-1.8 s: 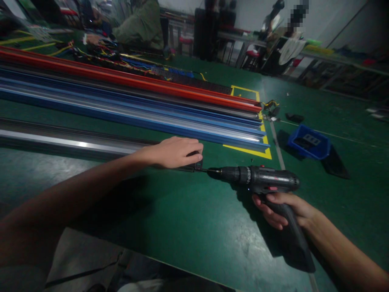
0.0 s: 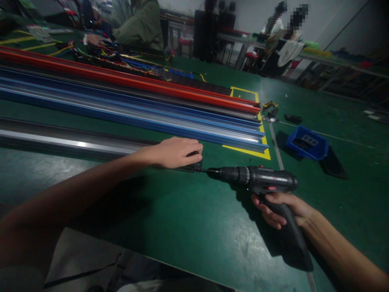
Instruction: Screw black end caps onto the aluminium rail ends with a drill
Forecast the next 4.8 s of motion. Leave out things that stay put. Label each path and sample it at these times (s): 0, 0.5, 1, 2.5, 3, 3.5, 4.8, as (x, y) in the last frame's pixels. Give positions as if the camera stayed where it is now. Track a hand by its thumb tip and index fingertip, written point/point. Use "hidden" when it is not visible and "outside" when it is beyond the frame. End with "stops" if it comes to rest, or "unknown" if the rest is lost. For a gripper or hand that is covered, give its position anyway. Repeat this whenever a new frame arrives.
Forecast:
black cordless drill: (266, 183) (266, 183) (266, 184) (265, 184) (273, 183) (277, 189) (283, 191)
small black screw: (250, 161) (250, 161) (250, 161) (250, 161) (250, 161) (250, 161) (255, 153)
left hand: (202, 158)/(196, 159) (202, 158)/(196, 159) (202, 157)/(196, 159) (202, 158)/(197, 158) (202, 157)/(200, 155) (203, 158)/(200, 156) (248, 158)/(246, 158)
right hand: (265, 197)/(256, 202) (266, 198)/(258, 202) (265, 198)/(256, 202) (266, 196)/(254, 201) (274, 194)/(263, 197) (273, 191)/(270, 201) (280, 202)/(264, 202)

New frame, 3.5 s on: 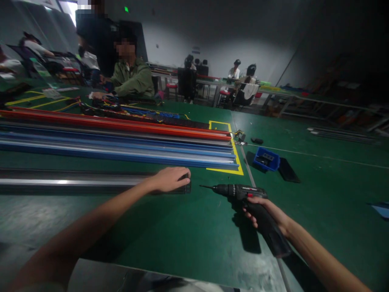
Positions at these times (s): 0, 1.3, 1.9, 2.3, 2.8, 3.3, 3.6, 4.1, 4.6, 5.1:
black cordless drill: (248, 197) (250, 198) (251, 191) (237, 186) (227, 188) (227, 192) (226, 192) (225, 194) (226, 194) (230, 192)
small black screw: (229, 178) (229, 172) (175, 159) (180, 164) (178, 164) (179, 168) (178, 170) (178, 173) (176, 171) (185, 167)
left hand: (190, 180)/(188, 179) (225, 176)/(224, 176) (177, 162)/(177, 161) (176, 160)/(176, 159) (175, 163)/(175, 161) (175, 166)/(177, 165) (174, 169)/(175, 167) (174, 170)/(174, 169) (175, 170)/(175, 170) (184, 174)/(185, 164)
right hand: (245, 199)/(245, 208) (249, 206)/(240, 209) (252, 204)/(243, 203) (239, 201)/(223, 197) (228, 201)/(215, 198) (228, 206)/(215, 202) (228, 206)/(215, 204) (228, 209)/(215, 206) (228, 208)/(215, 206) (232, 206)/(221, 204)

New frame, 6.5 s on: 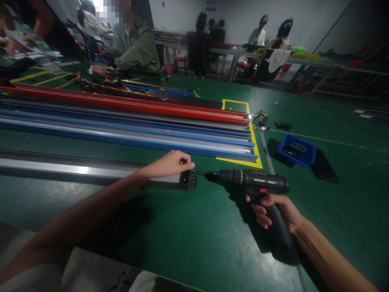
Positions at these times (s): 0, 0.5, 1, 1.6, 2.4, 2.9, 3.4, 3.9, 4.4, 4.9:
black cordless drill: (260, 186) (258, 185) (255, 184) (255, 179) stops
right hand: (262, 201)/(248, 198) (260, 202)/(247, 199) (258, 200)/(245, 197) (264, 197)/(246, 195) (254, 193)/(248, 200) stops

